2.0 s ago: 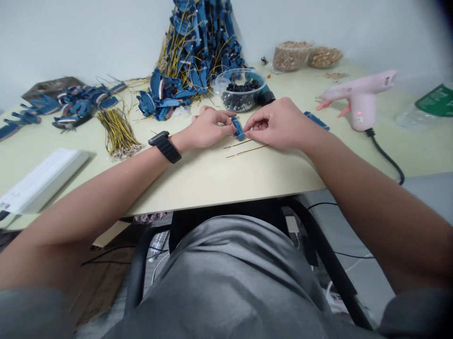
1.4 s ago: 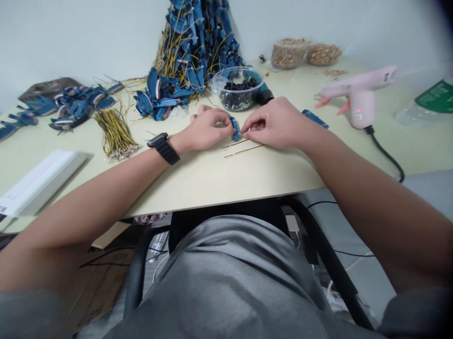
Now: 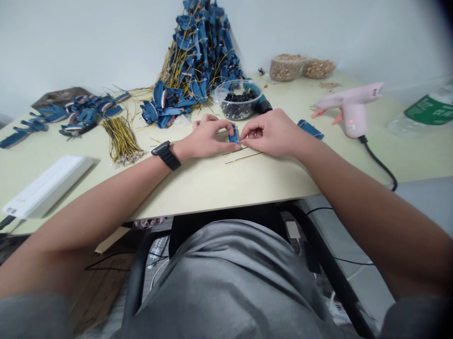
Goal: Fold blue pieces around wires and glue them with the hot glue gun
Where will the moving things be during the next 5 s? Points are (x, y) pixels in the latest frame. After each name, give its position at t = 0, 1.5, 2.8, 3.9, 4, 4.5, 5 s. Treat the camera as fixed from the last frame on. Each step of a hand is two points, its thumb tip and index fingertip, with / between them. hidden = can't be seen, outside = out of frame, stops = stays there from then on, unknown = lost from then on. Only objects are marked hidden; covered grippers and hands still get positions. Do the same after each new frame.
left hand: (239, 150)/(231, 140) (233, 144)/(232, 142) (235, 141)/(233, 128) (231, 140)/(231, 146) (232, 140)/(231, 146) (232, 140)/(230, 145) (226, 137)/(226, 140)
right hand: (241, 144)/(239, 145) (241, 143)/(241, 150) (243, 140)/(241, 147) (241, 142)/(238, 148) (241, 141)/(237, 148) (238, 142)/(237, 146) (231, 137)/(233, 141)

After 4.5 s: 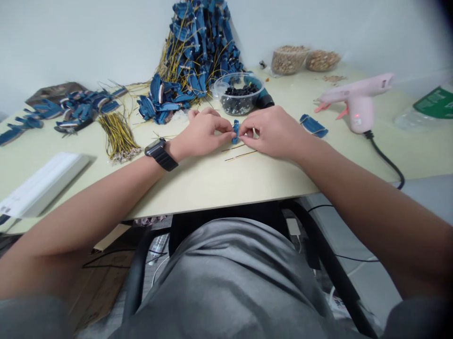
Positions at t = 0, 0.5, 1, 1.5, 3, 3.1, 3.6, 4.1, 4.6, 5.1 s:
blue piece with attached wire: (236, 131) (230, 127) (225, 126) stops
left hand: (232, 136)/(230, 141) (226, 133)/(226, 136) (223, 128)/(218, 134) stops
right hand: (238, 138)/(238, 142) (231, 133)/(233, 137) (227, 132)/(229, 136) (236, 130)/(233, 135) (232, 132)/(231, 136) (231, 132)/(230, 135) (232, 131)/(231, 134) (234, 132)/(234, 135) (235, 130)/(237, 134) (234, 132)/(232, 135)

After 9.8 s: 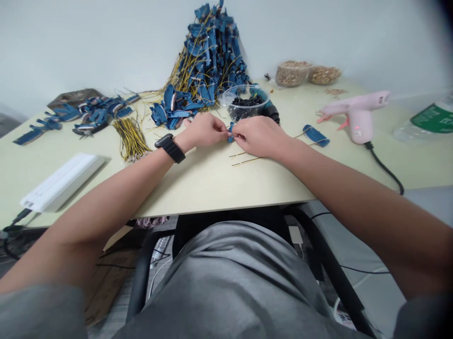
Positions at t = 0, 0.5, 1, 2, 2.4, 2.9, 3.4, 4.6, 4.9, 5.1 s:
blue piece with attached wire: (231, 133) (232, 132) (234, 134) (234, 133) (234, 133) (236, 131) (241, 136) (201, 131) (199, 136) (198, 139)
yellow and black wire lead: hidden hidden hidden hidden hidden (199, 155) (228, 189) (225, 204) stops
left hand: (226, 138)/(222, 141) (227, 136)/(223, 141) (234, 132)/(226, 133) (239, 150)/(238, 122) (241, 151)/(238, 120) unknown
right hand: (238, 136)/(234, 141) (239, 137)/(235, 137) (241, 139)/(238, 141) (237, 139)/(236, 142) (236, 131)/(240, 139) (241, 130)/(240, 136) (240, 137)/(245, 141) (218, 139)/(228, 144) (216, 162)/(222, 165) (211, 163)/(218, 165)

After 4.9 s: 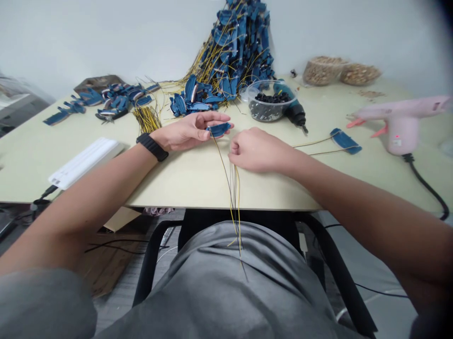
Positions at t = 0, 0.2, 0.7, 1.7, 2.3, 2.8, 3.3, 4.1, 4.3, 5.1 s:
yellow and black wire lead: (239, 200) (239, 202) (257, 203) (277, 196) (270, 178) (270, 179) (263, 183) (264, 178) (263, 179) (279, 172)
left hand: (214, 138)/(228, 120) (215, 149)/(227, 124) (216, 152)/(227, 127) (217, 155)/(228, 130) (215, 146)/(228, 124) (220, 159)/(232, 128) (222, 160)/(229, 127) (224, 158)/(227, 128) stops
right hand: (232, 158)/(238, 163) (227, 159)/(234, 162) (228, 157)/(231, 157) (231, 155)/(229, 159) (232, 132)/(229, 130) (225, 129)/(233, 133) (225, 132)/(235, 136) (226, 132)/(236, 128) (227, 132)/(236, 130) (226, 135)/(233, 132)

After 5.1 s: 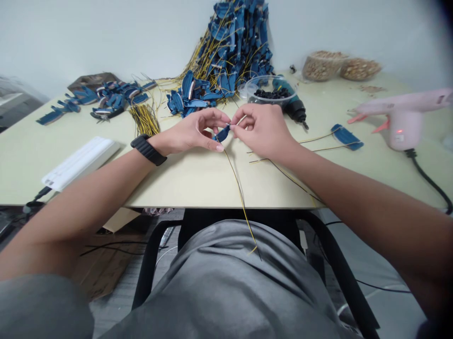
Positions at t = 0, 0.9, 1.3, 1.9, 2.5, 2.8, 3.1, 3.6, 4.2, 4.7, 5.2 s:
blue piece with attached wire: (222, 134) (223, 132) (224, 133) (225, 133) (226, 132) (226, 132) (227, 130) (225, 123) stops
left hand: (225, 156)/(224, 126) (225, 159)/(225, 122) (226, 160)/(225, 122) (227, 162)/(228, 122) (234, 161)/(229, 119) (235, 161)/(229, 120) (231, 159)/(227, 120) (232, 144)/(229, 116) (232, 141)/(228, 118) (228, 134)/(230, 118) (227, 130)/(230, 117)
right hand: (225, 133)/(232, 129) (232, 132)/(234, 130) (227, 131)/(235, 132) (232, 128)/(232, 129) (231, 126)/(232, 128) (232, 127)/(232, 128) (230, 127)/(234, 127) (231, 121)/(234, 122) (231, 121)/(234, 123) stops

